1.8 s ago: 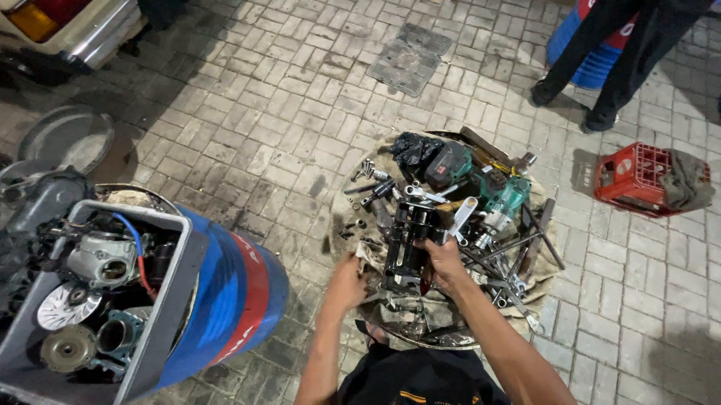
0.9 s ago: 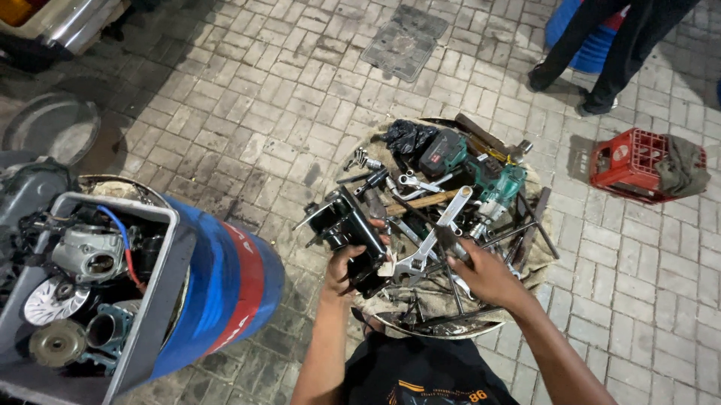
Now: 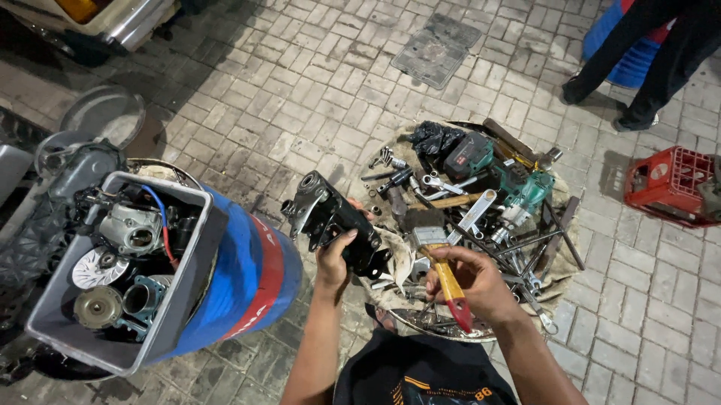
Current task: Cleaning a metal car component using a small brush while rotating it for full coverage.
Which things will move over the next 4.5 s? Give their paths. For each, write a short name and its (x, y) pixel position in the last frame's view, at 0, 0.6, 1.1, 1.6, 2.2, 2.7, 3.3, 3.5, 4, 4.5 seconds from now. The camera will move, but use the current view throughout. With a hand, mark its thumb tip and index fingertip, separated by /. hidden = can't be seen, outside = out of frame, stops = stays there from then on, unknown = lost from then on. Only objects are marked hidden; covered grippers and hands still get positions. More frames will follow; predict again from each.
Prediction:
black metal mounting bracket: (338, 225) (356, 184) (362, 157) (350, 156) (335, 177) (334, 174) (349, 177) (338, 184) (291, 229) (300, 239)
brush with yellow and red handle: (444, 272) (422, 247) (420, 223) (401, 226) (390, 230) (395, 224) (408, 220) (393, 228) (358, 265) (371, 269)
dirty white rag: (393, 254) (379, 258) stops
left hand: (357, 229)/(353, 205) (377, 183)/(369, 167) (374, 152)/(374, 135) (358, 161)/(347, 152) (339, 172)/(341, 161) (345, 175)/(341, 170) (364, 172)/(356, 170) (355, 183)/(351, 184) (303, 224)/(290, 215) (307, 238)/(289, 221)
right hand: (433, 307)/(428, 262) (399, 249)/(395, 232) (398, 218)/(393, 216) (376, 217)/(375, 212) (374, 226)/(369, 217) (374, 226)/(371, 226) (386, 218)/(383, 222) (370, 223)/(371, 231) (337, 267)/(336, 265) (354, 272)/(350, 269)

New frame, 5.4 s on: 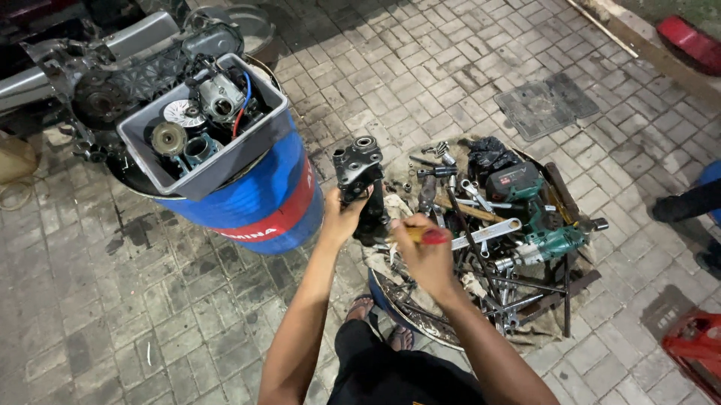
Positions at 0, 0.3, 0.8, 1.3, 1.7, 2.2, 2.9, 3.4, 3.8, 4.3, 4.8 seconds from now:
black metal mounting bracket: (363, 186) (361, 180) (315, 177) (303, 172) (298, 172) (295, 172) (300, 180) (299, 182) (302, 181) (311, 185) (306, 169)
brush with yellow and red handle: (415, 234) (399, 234) (381, 211) (359, 195) (351, 206) (347, 215) (341, 219) (344, 221) (355, 219) (356, 214) (335, 234)
left hand: (361, 192)/(360, 196) (356, 194)/(351, 194) (323, 173)/(320, 181) (307, 159)/(309, 163) (307, 161)/(315, 158) (295, 159)/(323, 166) (301, 170)/(321, 172) (303, 174)/(317, 172) (327, 173)/(325, 177) (330, 185)/(325, 182) (318, 160)/(313, 171)
right hand: (396, 225)/(396, 230) (383, 224)/(385, 224) (367, 200)/(367, 207) (342, 183)/(344, 196) (333, 193)/(340, 207) (333, 201)/(335, 204) (324, 205)/(330, 217) (323, 207)/(325, 220) (341, 205)/(344, 223) (337, 203)/(340, 211) (318, 217)/(319, 221)

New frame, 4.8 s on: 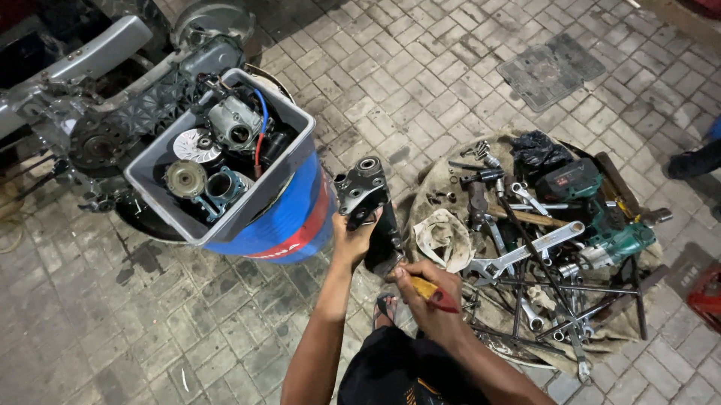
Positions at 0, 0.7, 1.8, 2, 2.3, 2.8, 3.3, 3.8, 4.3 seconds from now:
black metal mounting bracket: (370, 210) (363, 205) (384, 244) (390, 241) (386, 241) (384, 246) (386, 250) (379, 255) (373, 252)
brush with yellow and red handle: (420, 286) (429, 261) (483, 230) (432, 259) (446, 247) (443, 251) (419, 259) (443, 230) (421, 208)
left hand: (382, 199)/(378, 212) (376, 204)/(362, 195) (405, 257)/(388, 222) (407, 251)/(387, 205) (393, 253)/(382, 203) (399, 255)/(388, 210) (403, 255)/(392, 222) (388, 263)/(378, 226) (353, 203)/(389, 224)
right hand: (398, 269)/(397, 272) (412, 245)/(409, 245) (465, 219)/(469, 226) (411, 246)/(418, 247) (428, 238)/(430, 239) (423, 243)/(426, 252) (399, 249)/(403, 252) (426, 231)/(433, 231) (399, 217)/(401, 210)

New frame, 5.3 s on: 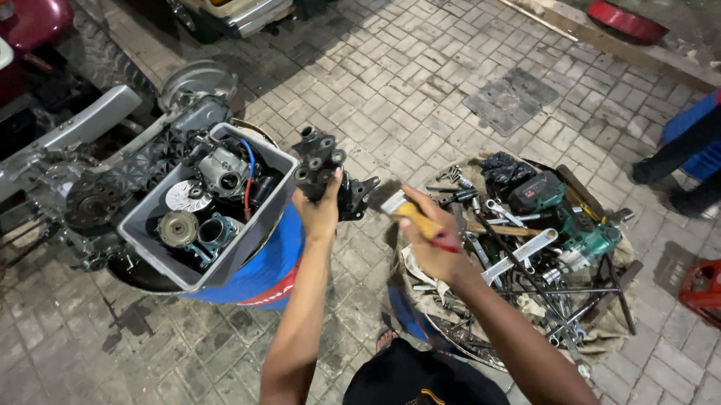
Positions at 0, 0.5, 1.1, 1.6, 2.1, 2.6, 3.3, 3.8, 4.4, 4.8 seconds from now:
black metal mounting bracket: (330, 174) (372, 191) (411, 224) (418, 225) stops
brush with yellow and red handle: (415, 216) (412, 247) (441, 264) (447, 257) (438, 261) (447, 265) (454, 262) (436, 277) (453, 274) (450, 273)
left hand: (340, 171)/(330, 169) (382, 188)/(373, 182) (418, 222)/(410, 219) (425, 218)/(415, 221) (422, 221)/(411, 222) (422, 223)/(414, 223) (427, 226)/(417, 225) stops
right hand: (401, 227)/(400, 196) (393, 249)/(390, 238) (424, 261)/(429, 253) (431, 252)/(437, 247) (424, 257)/(427, 254) (432, 256)/(434, 256) (439, 255)/(437, 255) (423, 268)/(423, 264) (442, 264)/(440, 263) (438, 264)/(436, 264)

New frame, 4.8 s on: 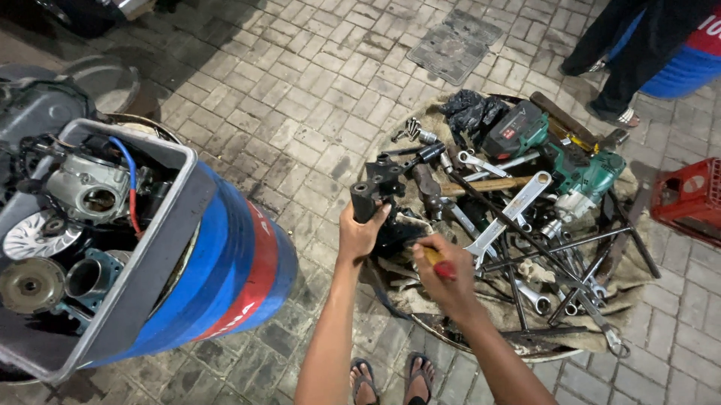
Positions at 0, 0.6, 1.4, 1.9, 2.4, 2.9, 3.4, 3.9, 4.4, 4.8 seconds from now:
black metal mounting bracket: (383, 202) (385, 205) (384, 202) (379, 195) stops
brush with yellow and red handle: (433, 258) (434, 259) (410, 268) (422, 245) (409, 217) (403, 225) (399, 222) (422, 220) (427, 165) (434, 178)
left hand: (389, 207)/(380, 205) (391, 206)/(382, 205) (390, 205)/(380, 204) (381, 193)/(370, 201) (384, 188)/(372, 196) (384, 188)/(373, 195) (382, 189)/(371, 196) (381, 187)/(372, 195) (371, 185)/(369, 195) (371, 183)/(369, 193)
right hand: (415, 250)/(413, 250) (414, 257)/(412, 252) (392, 264)/(391, 259) (404, 243)/(402, 242) (403, 220)/(407, 222) (394, 227)/(399, 231) (398, 230)/(409, 225) (410, 219)/(423, 234) (412, 162)/(412, 162) (409, 179)/(408, 180)

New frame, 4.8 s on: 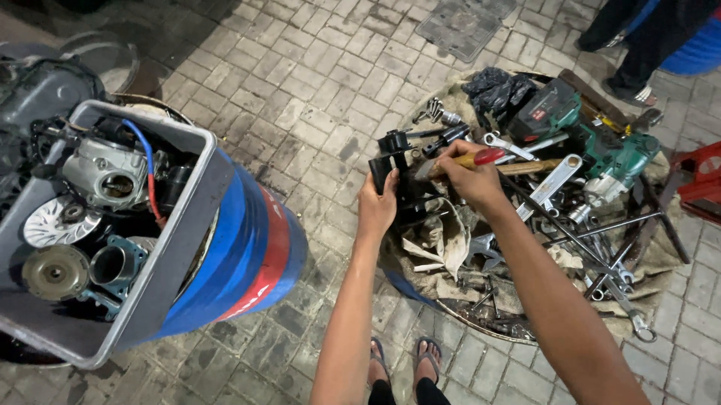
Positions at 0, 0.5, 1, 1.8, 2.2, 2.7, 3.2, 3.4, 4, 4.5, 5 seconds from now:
black metal mounting bracket: (398, 177) (398, 176) (398, 172) (401, 177) (399, 177) (395, 177) (355, 192) (356, 192) (405, 192) (415, 193) (406, 206)
brush with yellow and red handle: (460, 162) (444, 168) (440, 166) (438, 145) (459, 172) (493, 194) (500, 208) (462, 219) (458, 206) (475, 190) (525, 183)
left hand: (394, 168)/(390, 177) (404, 181)/(389, 176) (407, 186)/(387, 173) (408, 190)/(393, 177) (406, 190)/(391, 174) (404, 197)/(393, 181) (333, 193)/(362, 184) (335, 187)/(369, 178) (431, 180)/(409, 147) (423, 245)/(416, 213) (416, 237)/(373, 184)
right hand: (433, 162)/(433, 164) (428, 167)/(428, 167) (422, 161)/(424, 157) (411, 147)/(414, 143) (436, 175)/(438, 172) (481, 184)/(479, 179) (497, 196)/(485, 193) (441, 211)/(438, 212) (447, 210)/(438, 197) (457, 201)/(459, 200) (504, 171)/(507, 180)

